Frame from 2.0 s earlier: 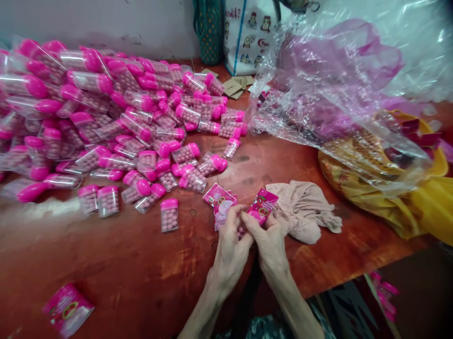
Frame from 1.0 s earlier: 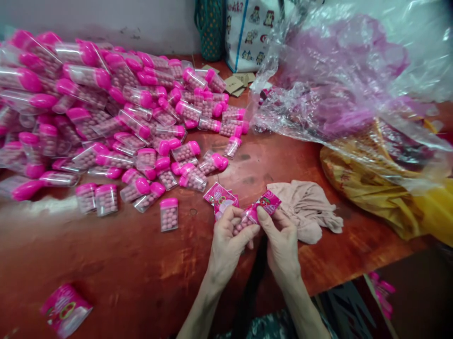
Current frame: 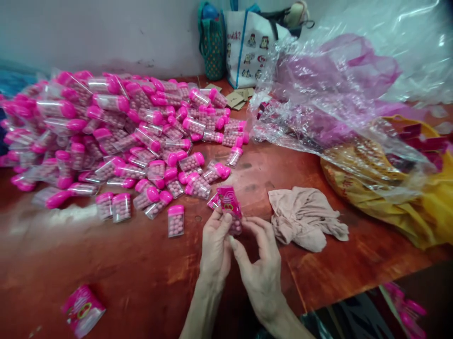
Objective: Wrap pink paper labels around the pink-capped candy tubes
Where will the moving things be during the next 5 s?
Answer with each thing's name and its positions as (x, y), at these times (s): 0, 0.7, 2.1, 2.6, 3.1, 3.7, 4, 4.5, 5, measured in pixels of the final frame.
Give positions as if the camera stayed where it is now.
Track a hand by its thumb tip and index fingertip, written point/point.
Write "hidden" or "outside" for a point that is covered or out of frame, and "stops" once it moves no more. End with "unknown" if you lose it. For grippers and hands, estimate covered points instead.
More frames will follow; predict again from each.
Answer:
pink-capped candy tube: (233, 221) (238, 234) hidden (105, 287) stops
pink printed label sleeve: (229, 202) (232, 214) hidden (104, 284) stops
pink printed label sleeve: (224, 210) (224, 210) (224, 210) (223, 211) (221, 215) (216, 226) (215, 228) (216, 228) (215, 233)
left hand: (233, 213)/(231, 210) (237, 219)/(241, 221) unknown
right hand: (238, 238)/(242, 223) (247, 243)/(244, 253) (280, 217)/(280, 211) (229, 208)/(230, 207) (230, 215)/(225, 215) (227, 227)/(222, 237) (228, 229)/(223, 243) (224, 232)/(222, 244) (220, 232)/(220, 236)

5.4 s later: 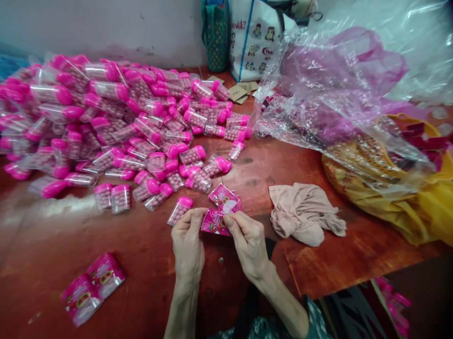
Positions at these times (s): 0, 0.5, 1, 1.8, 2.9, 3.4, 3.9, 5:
pink-capped candy tube: (180, 210) (180, 210) (180, 210) (180, 210) (195, 219) (204, 224) (218, 225) (225, 239)
pink printed label sleeve: (215, 222) (220, 230) (210, 224) (214, 227) (147, 250) (174, 238) (181, 241) (191, 246)
left hand: (201, 211)/(205, 212) (217, 224)/(216, 223) (210, 224)/(203, 219) (217, 225)/(212, 224) (145, 247)/(134, 242) (169, 238)/(162, 229) (174, 241)/(178, 234) (196, 239)/(193, 229)
right hand: (229, 219)/(222, 228) (230, 218)/(237, 239) (220, 228)/(224, 215) (221, 231)/(217, 237) (193, 260)/(176, 233) (211, 233)/(198, 217) (220, 227)/(215, 216) (220, 243)/(212, 229)

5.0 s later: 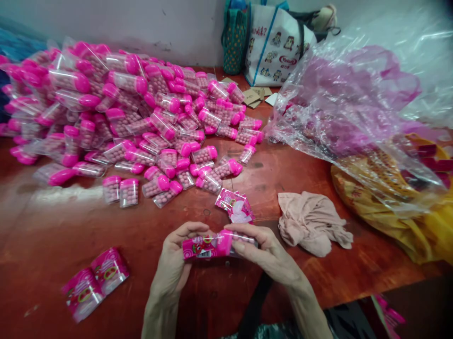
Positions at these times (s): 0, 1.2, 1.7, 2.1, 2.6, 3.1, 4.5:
pink-capped candy tube: (237, 243) (234, 241) (218, 235) (222, 233) (241, 217) (251, 211) (250, 214)
pink printed label sleeve: (204, 247) (204, 233) (192, 223) (200, 216) (219, 194) (230, 184) (240, 181)
left hand: (208, 240)/(205, 230) (180, 234)/(200, 224) (202, 223)/(201, 212) (206, 217)/(209, 208) (235, 206)/(246, 204) (244, 190)/(256, 192) (252, 205)/(261, 207)
right hand: (235, 246)/(225, 232) (230, 247)/(221, 228) (217, 242)/(215, 235) (220, 243)/(218, 238) (239, 231)/(235, 223) (248, 220)/(240, 219) (268, 218)/(254, 219)

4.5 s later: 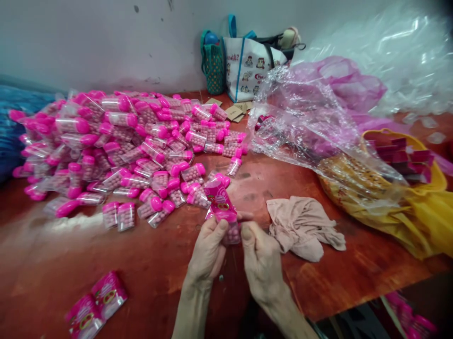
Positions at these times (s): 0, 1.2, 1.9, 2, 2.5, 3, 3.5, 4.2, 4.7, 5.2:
pink printed label sleeve: (219, 197) (244, 201) (243, 204) (238, 202) (234, 200) (223, 196) (212, 198) (213, 202) (222, 205) (220, 204)
left hand: (229, 219)/(240, 219) (245, 226)/(239, 221) (241, 222)/(238, 223) (234, 218)/(234, 223) (226, 212)/(233, 224) (219, 214)/(224, 218) (214, 213)/(226, 207) (220, 212)/(231, 209) (231, 218)/(245, 216) (220, 215)/(233, 210)
right hand: (246, 230)/(236, 231) (252, 214)/(246, 224) (242, 219)/(238, 228) (237, 224)/(234, 226) (240, 217)/(233, 225) (235, 232)/(237, 220) (230, 229)/(227, 235) (229, 232)/(225, 240) (234, 236)/(228, 230) (231, 234)/(227, 246)

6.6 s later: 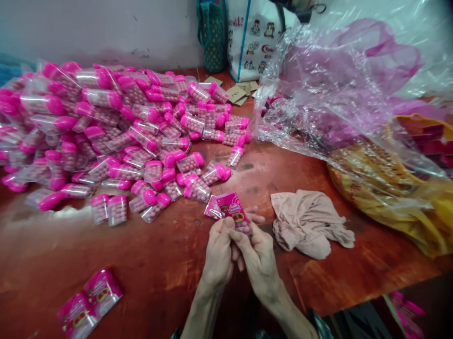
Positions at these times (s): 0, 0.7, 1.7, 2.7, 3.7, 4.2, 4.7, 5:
pink-capped candy tube: (238, 218) (241, 217) (43, 302) stops
pink printed label sleeve: (233, 208) (237, 209) (36, 303) stops
pink printed label sleeve: (214, 207) (214, 207) (220, 210) (222, 209) (223, 229) (223, 233) (220, 227) (221, 229)
right hand: (232, 230)/(233, 240) (237, 231)/(240, 247) (228, 213)/(227, 209) (238, 216)/(229, 219) (234, 230)/(232, 237) (229, 228)/(233, 248) (231, 225)/(229, 237) (228, 225)/(228, 238)

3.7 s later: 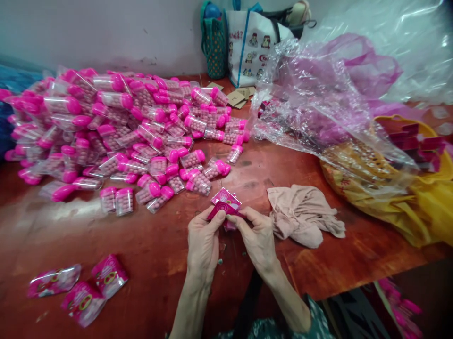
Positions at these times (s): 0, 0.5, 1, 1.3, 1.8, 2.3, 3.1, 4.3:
pink printed label sleeve: (223, 213) (223, 217) (220, 212) (221, 214) (219, 209) (220, 214) (180, 216) (194, 211)
left hand: (228, 211)/(227, 206) (222, 206)/(225, 214) (216, 209)/(215, 212) (218, 210)/(217, 221) (217, 213)/(213, 210) (215, 214)/(221, 216) (169, 208)/(171, 209) (183, 205)/(187, 205)
right hand: (233, 216)/(231, 222) (228, 214)/(232, 233) (230, 211)/(228, 223) (227, 211)/(227, 223) (226, 214)/(221, 222) (228, 214)/(227, 225) (212, 186)/(214, 194) (225, 214)/(224, 212)

